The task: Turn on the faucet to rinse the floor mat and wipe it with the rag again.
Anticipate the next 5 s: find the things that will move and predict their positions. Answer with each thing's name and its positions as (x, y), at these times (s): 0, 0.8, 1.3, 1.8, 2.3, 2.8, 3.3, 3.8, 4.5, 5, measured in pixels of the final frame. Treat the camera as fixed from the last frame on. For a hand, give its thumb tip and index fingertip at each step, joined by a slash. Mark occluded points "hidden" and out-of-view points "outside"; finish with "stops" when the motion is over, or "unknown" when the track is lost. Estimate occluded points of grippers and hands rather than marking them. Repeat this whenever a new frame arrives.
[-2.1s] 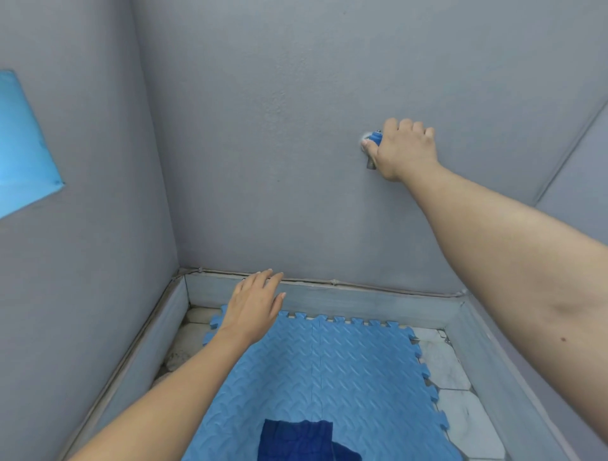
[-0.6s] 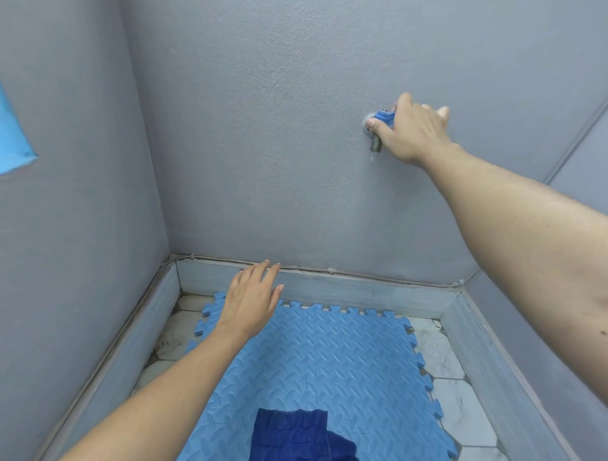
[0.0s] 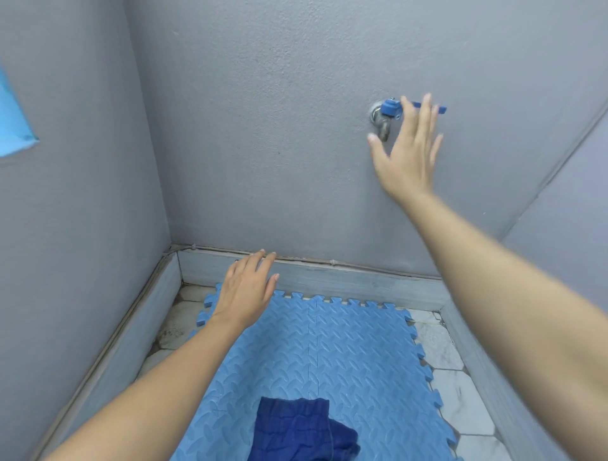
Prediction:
dark blue rag: (300, 432) (348, 317) (257, 313) (366, 318) (372, 359) outside (267, 426) (377, 413) (401, 402) (397, 364)
left hand: (273, 275)/(270, 255) (215, 368)/(215, 345) (213, 367)/(212, 345) (212, 368)/(212, 345) (215, 369)/(217, 347) (224, 395)/(218, 358) outside/(180, 423) outside/(181, 423) (274, 413)/(271, 377) (276, 415)/(273, 378)
right hand: (371, 139)/(402, 109) (348, 325)/(358, 313) (250, 322)/(246, 305) (361, 327)/(372, 321) (367, 370)/(377, 359) outside outside/(252, 448) (394, 445)/(385, 414) (402, 415)/(403, 407) (412, 395)/(399, 359)

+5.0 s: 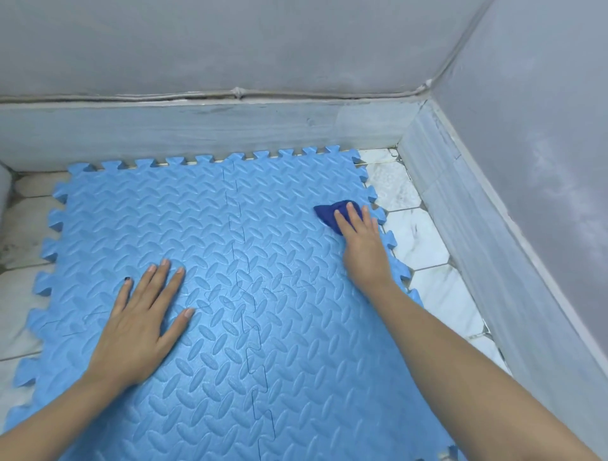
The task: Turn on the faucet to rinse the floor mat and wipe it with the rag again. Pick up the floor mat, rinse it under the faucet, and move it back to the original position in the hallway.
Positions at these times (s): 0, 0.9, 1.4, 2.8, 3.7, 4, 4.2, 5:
blue foam puzzle floor mat: (245, 290) (245, 290) (245, 290) (245, 290) (254, 262) (243, 187) (234, 141) (234, 89)
dark blue rag: (343, 217) (427, 361) (384, 372) outside hidden hidden hidden hidden
left hand: (188, 311)/(181, 270) (186, 309)/(173, 275) (276, 396)/(276, 328) (175, 268)/(160, 210) (6, 213)/(2, 248) outside outside outside
right hand: (362, 246)/(346, 210) (437, 412)/(428, 356) (406, 420)/(383, 372) (346, 272)/(377, 233) (416, 163)/(441, 179) (445, 81)/(451, 119) (453, 47)/(460, 84) unknown

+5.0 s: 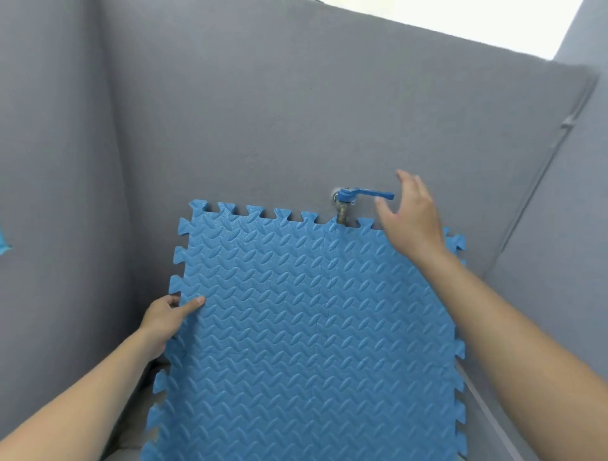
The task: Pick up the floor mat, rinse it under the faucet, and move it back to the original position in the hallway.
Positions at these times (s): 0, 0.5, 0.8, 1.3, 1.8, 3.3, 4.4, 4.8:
blue faucet lever handle: (363, 193) (354, 196) (352, 193) (347, 194) (350, 193) (363, 194) stops
blue foam puzzle floor mat: (318, 352) (315, 352) (315, 354) (315, 353) (337, 362) (310, 352) (310, 361) (301, 366)
left hand: (207, 296)/(193, 300) (207, 295)/(188, 296) (208, 294)/(189, 297) (209, 293)/(187, 294) (248, 299)/(226, 297) (202, 294)/(179, 296) (204, 291)/(185, 294) (204, 293)/(179, 297)
right hand: (383, 197)/(402, 174) (341, 182)/(362, 196) (340, 182)/(362, 193) (341, 182)/(364, 191) (341, 183)/(363, 190) (374, 237)/(402, 218) outside (368, 315)/(378, 289)

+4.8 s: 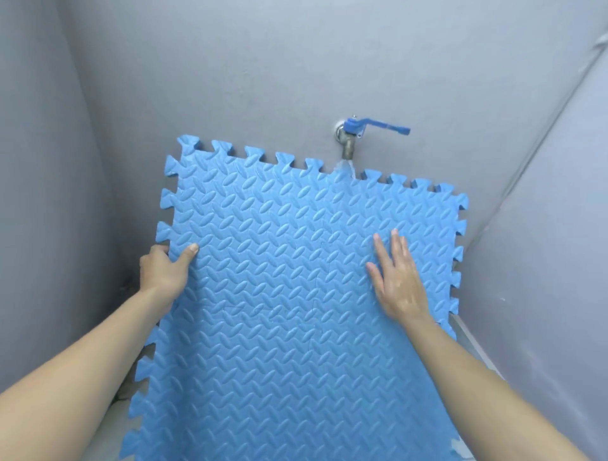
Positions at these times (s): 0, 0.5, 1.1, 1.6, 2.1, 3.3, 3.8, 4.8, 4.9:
blue foam puzzle floor mat: (304, 314) (305, 306) (311, 317) (318, 341) (339, 195) hidden hidden hidden hidden
left hand: (195, 241)/(167, 247) (193, 243)/(162, 247) (193, 245)/(163, 249) (196, 273)/(141, 263) outside unknown
right hand: (372, 261)/(381, 236) (361, 129)/(377, 121) (413, 187)/(467, 172) (446, 269)/(469, 275) (592, 60)/outside unknown

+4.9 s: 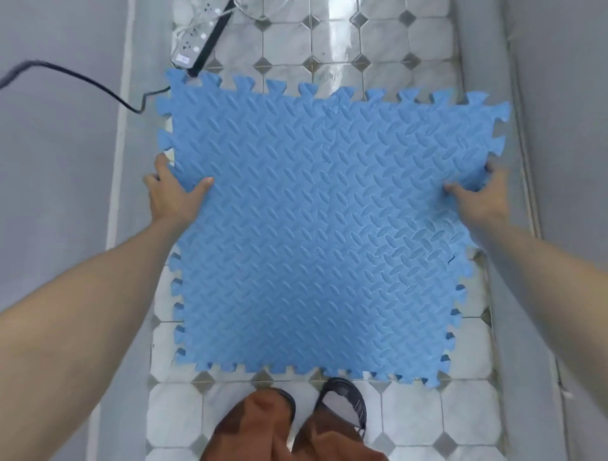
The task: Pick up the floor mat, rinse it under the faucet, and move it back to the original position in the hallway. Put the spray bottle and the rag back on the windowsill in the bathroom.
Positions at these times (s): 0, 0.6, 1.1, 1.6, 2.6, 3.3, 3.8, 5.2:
blue foam puzzle floor mat: (325, 233) (312, 247) (312, 247) (312, 247) hidden hidden hidden hidden
left hand: (210, 178)/(162, 157) (227, 191)/(194, 158) (253, 204)/(230, 155) (522, 413)/(510, 326) outside outside unknown
right hand: (442, 177)/(482, 163) (403, 223)/(439, 190) (439, 300)/(470, 266) outside outside outside unknown

